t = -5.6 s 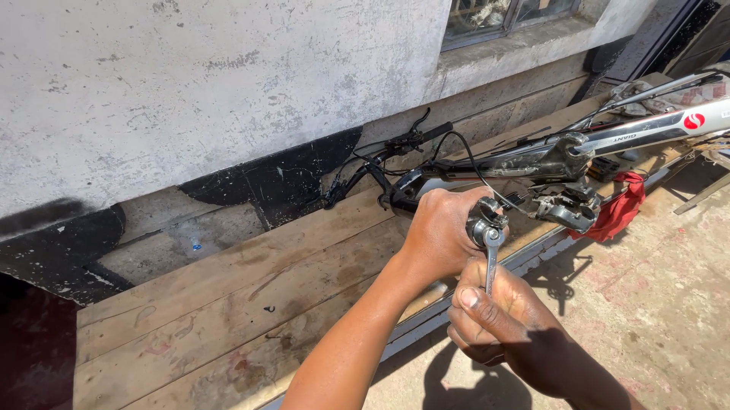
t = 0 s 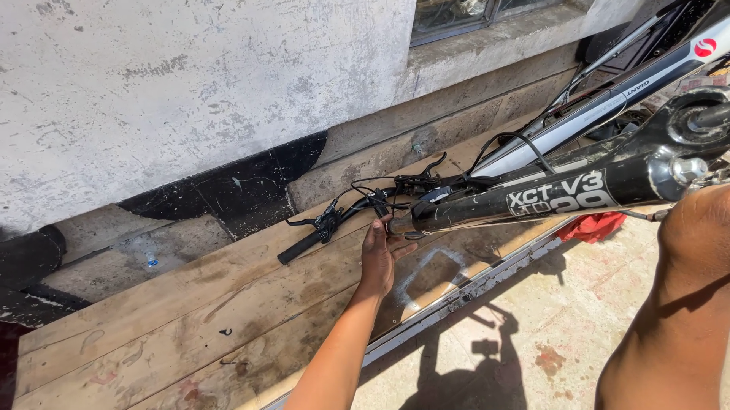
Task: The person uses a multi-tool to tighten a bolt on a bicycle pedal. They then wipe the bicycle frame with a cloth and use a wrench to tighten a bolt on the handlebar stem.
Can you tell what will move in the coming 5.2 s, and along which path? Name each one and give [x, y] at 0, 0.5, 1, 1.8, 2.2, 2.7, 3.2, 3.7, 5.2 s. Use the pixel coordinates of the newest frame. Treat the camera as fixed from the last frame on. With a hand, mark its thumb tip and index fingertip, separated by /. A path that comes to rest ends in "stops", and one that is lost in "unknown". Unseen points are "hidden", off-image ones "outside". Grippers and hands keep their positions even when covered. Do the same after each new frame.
silver bicycle frame with black fork and handlebar: [502, 182] [507, 201] [521, 232] [551, 260] [564, 258] [533, 254] [560, 268] [597, 270] [622, 273]
left hand: [376, 224]/[384, 219] [418, 235]/[422, 218] [453, 276]/[437, 243] [611, 374]/[640, 358] [676, 403]/[694, 406] outside outside outside outside

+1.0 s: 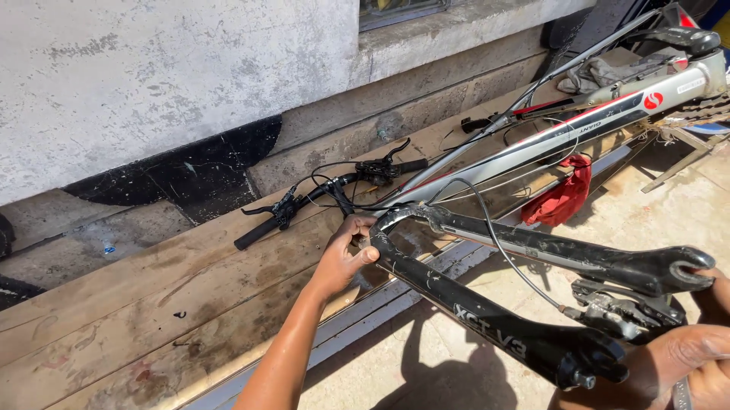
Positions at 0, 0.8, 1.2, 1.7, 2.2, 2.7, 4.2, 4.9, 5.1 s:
silver wrench: [682, 394] outside outside outside outside outside hidden hidden hidden
silver bicycle frame with black fork and handlebar: [428, 205] [426, 226] [453, 226] [451, 228] [472, 240] [496, 238] [497, 237] [467, 248] [473, 257]
left hand: [380, 252]/[372, 221] [486, 332]/[505, 315] [546, 357]/[559, 359] outside/[547, 408] outside/[572, 399] outside/[575, 404] outside outside outside
right hand: [726, 322]/outside [621, 340]/[616, 293] outside/[565, 406] outside outside outside outside outside outside

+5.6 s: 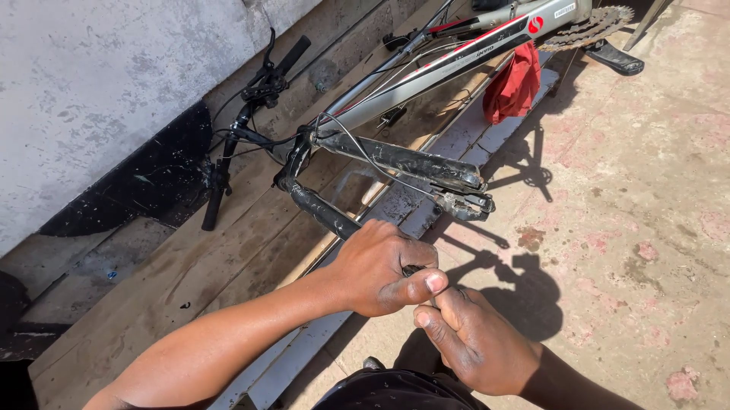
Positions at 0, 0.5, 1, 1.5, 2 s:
silver wrench: hidden [448, 309] [500, 329] [528, 352] [519, 337]
silver bicycle frame with black fork and handlebar: [322, 131] [330, 134] [358, 156] [370, 166] [372, 164]
left hand: [440, 280]/[405, 286] [420, 312]/[423, 306] [482, 313]/[473, 302] [506, 324]/[509, 297] [508, 323]/[476, 303]
right hand: [423, 314]/[437, 331] [439, 317]/[450, 337] [500, 348]/[474, 355] [525, 400]/[537, 350] [500, 388]/[526, 339]

